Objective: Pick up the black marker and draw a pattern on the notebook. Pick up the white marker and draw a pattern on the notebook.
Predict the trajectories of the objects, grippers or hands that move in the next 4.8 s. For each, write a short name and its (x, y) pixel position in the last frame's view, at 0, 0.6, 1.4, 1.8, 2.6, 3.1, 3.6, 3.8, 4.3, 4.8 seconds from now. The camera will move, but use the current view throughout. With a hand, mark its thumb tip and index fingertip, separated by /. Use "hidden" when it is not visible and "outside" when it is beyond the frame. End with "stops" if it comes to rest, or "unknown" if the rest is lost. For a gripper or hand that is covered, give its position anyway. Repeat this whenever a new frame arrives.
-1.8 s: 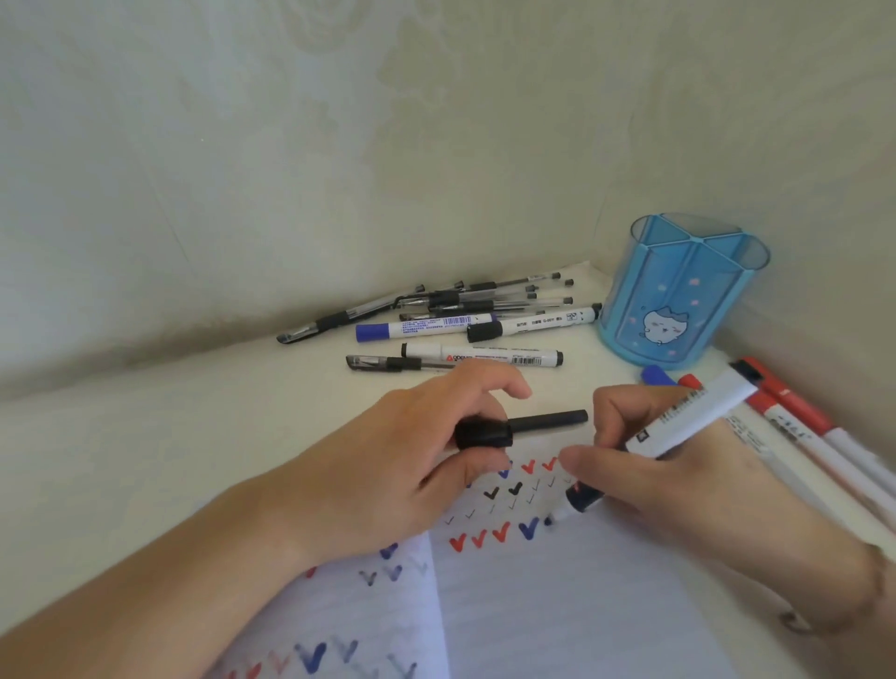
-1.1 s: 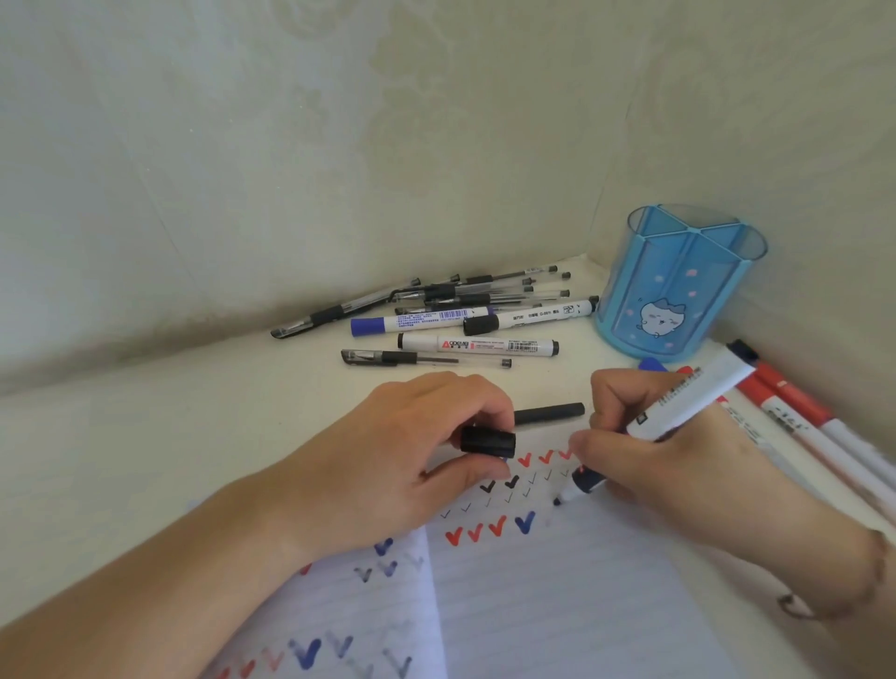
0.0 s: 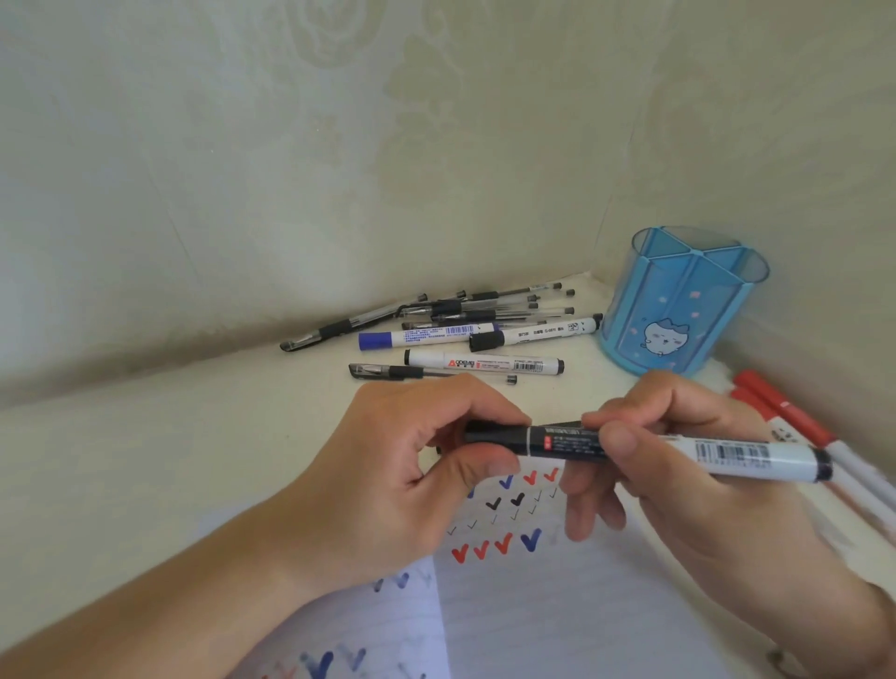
black marker with black-and-white barrel: (647, 449) (590, 451) (732, 329) (418, 401) hidden hidden hidden hidden hidden hidden
white marker with black cap: (536, 333) (536, 333) (536, 333) (536, 333) (536, 333) (536, 333) (536, 333) (527, 334) (483, 336) (589, 439)
left hand: (524, 441)/(537, 422) (487, 407)/(500, 375) (492, 426)/(492, 365) (131, 512)/(160, 457) unknown
right hand: (612, 422)/(601, 445) (676, 449)/(569, 405) (722, 339)/(726, 317) (484, 470)/(408, 373) unknown

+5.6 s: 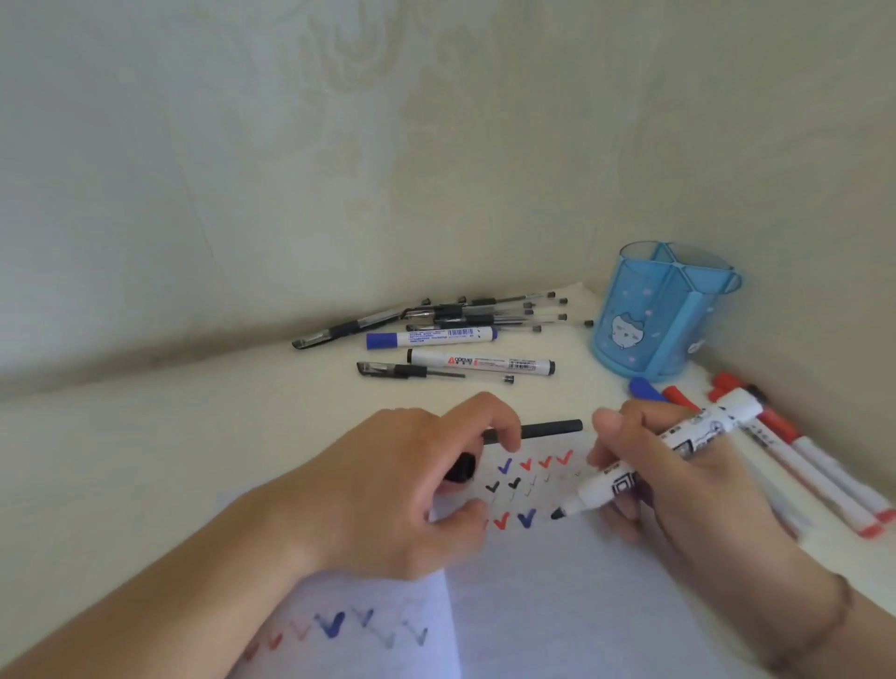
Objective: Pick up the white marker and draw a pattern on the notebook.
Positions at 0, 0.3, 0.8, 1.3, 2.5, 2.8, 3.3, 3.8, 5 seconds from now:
white marker with black cap: (658, 454) (644, 457) (648, 448) (677, 442) (565, 422) (713, 368) (746, 444) (775, 444) (775, 444)
white marker with white cap: (480, 363) (480, 363) (480, 363) (480, 363) (480, 363) (480, 363) (480, 363) (461, 344) hidden
left hand: (481, 501)/(518, 448) (453, 462)/(510, 449) (467, 448)/(515, 437) (508, 459)/(519, 428) (507, 414)/(512, 392) (442, 376)/(434, 314) (438, 381)/(454, 358) (407, 346)/(423, 337) unknown
right hand: (585, 432)/(603, 481) (559, 444)/(598, 479) (577, 448)/(609, 481) (637, 438)/(626, 436) (552, 449)/(558, 413) (703, 387)/(716, 379) (716, 434)/(741, 416) (605, 424)/(611, 424) unknown

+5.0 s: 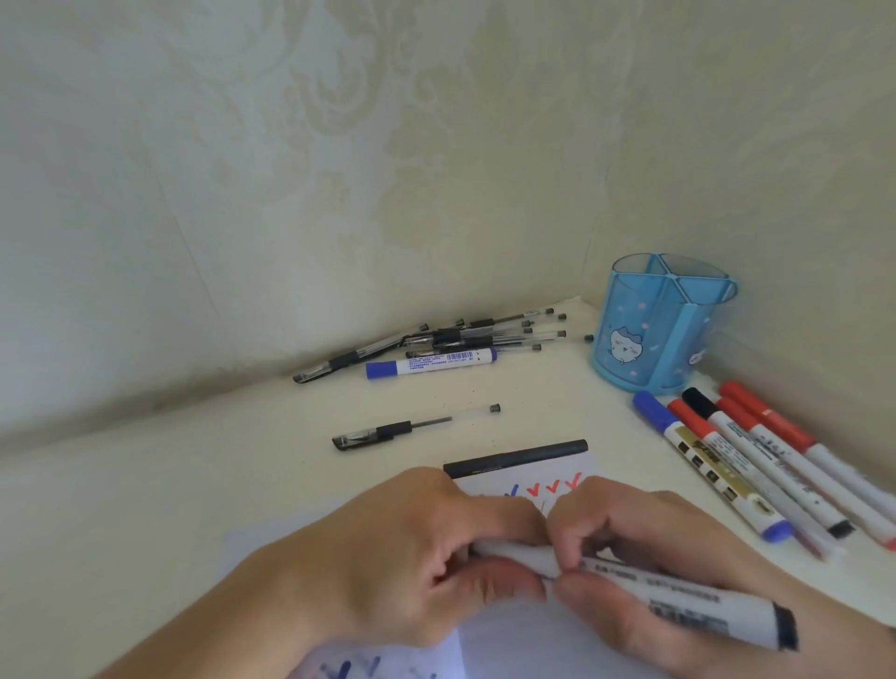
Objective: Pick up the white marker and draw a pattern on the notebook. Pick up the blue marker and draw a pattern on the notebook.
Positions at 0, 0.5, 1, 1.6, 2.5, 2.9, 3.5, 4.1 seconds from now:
white marker with white cap: hidden (689, 465) (676, 470) (702, 447) (621, 486) (631, 497) (562, 484) (713, 448)

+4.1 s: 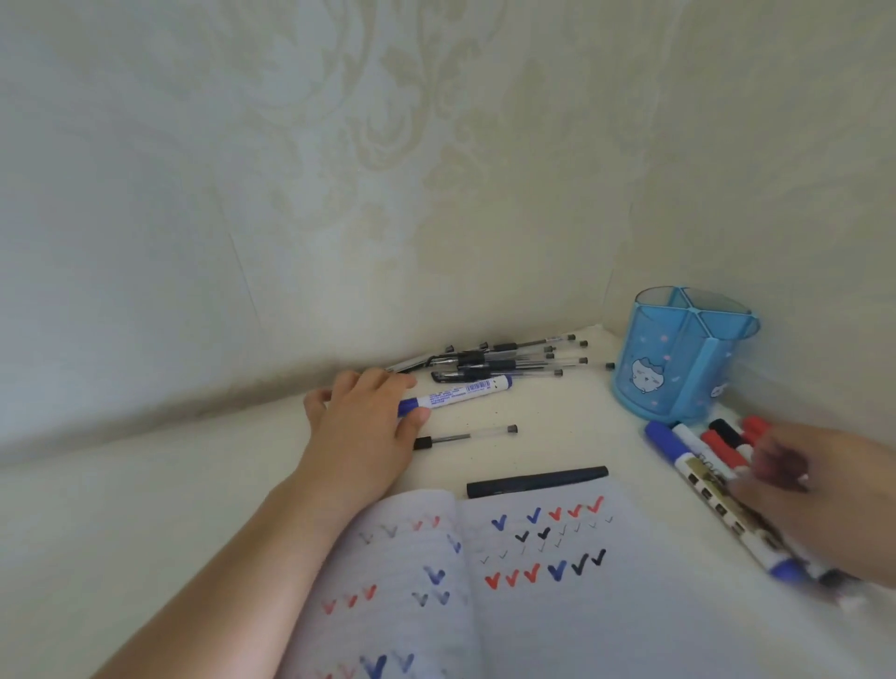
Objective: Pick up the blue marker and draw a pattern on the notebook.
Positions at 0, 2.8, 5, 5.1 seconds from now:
white marker with white cap: (735, 483) (681, 449) stops
blue whiteboard marker: (452, 395) (637, 612) (654, 519) (656, 521)
left hand: (423, 397)/(418, 373) (558, 612)/(573, 556) (549, 508)/(559, 497) (546, 504)/(552, 499)
right hand: (732, 494)/(772, 499) outside/(529, 574) unknown

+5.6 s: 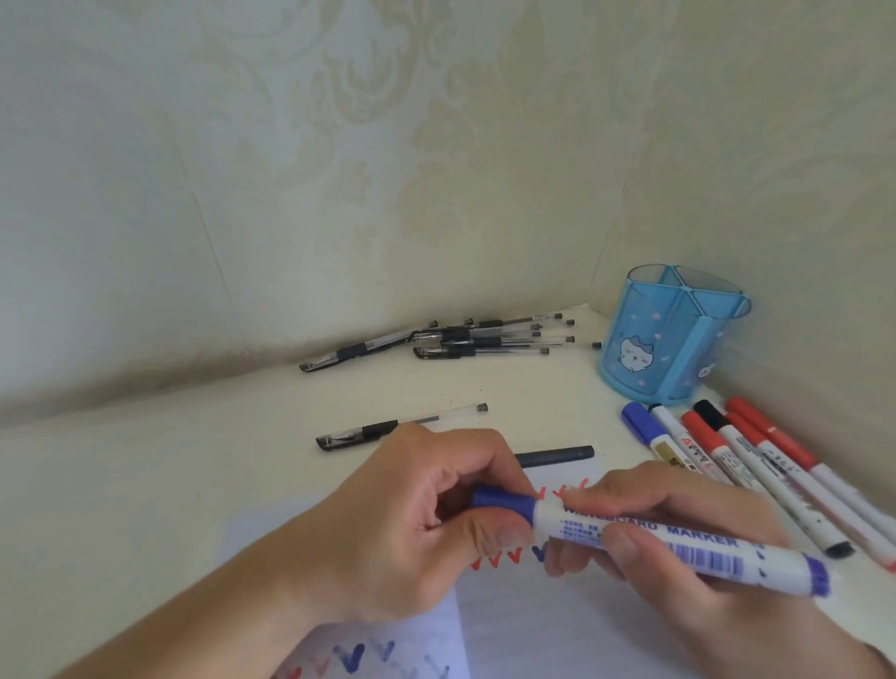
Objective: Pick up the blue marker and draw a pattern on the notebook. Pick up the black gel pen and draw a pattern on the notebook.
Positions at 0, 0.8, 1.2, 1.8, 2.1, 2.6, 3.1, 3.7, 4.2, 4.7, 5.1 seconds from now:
blue whiteboard marker: (650, 540) (717, 440) (754, 451) (694, 427) stops
black gel pen with clear barrel: (402, 424) (410, 423) (411, 423) (547, 489) (601, 530) (611, 608) (739, 474) (716, 468) (741, 488) (648, 515) (619, 528)
left hand: (525, 516)/(525, 519) (426, 418)/(421, 376) (409, 411)/(411, 412) (522, 477)/(531, 463) (543, 505)/(543, 510) (561, 617)/(557, 582) (480, 553)/(484, 518) (482, 557)/(484, 516) (479, 498)/(498, 489) (514, 496)/(528, 468) (531, 502)/(533, 523)

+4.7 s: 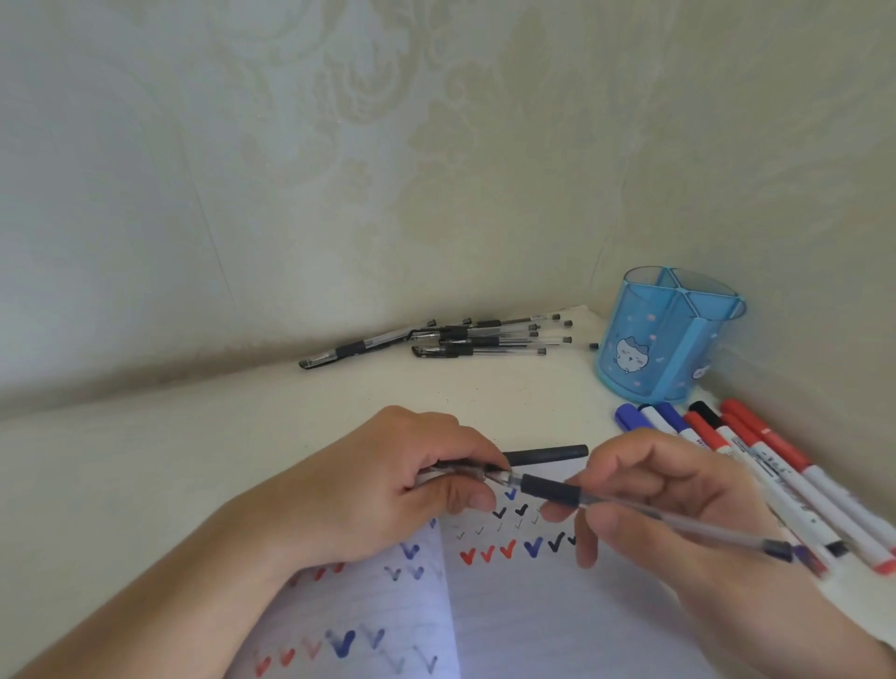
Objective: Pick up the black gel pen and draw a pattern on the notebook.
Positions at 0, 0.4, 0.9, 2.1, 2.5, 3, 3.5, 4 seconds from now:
black gel pen with clear barrel: (637, 511) (610, 524) hidden (763, 468) stops
black gel pen with clear barrel: (367, 344) (367, 344) hidden (563, 572) (522, 609) (557, 578) (606, 533) (586, 519)
left hand: (506, 490)/(521, 464) (522, 496)/(524, 517) unknown
right hand: (592, 527)/(582, 493) (573, 547)/(565, 518) unknown

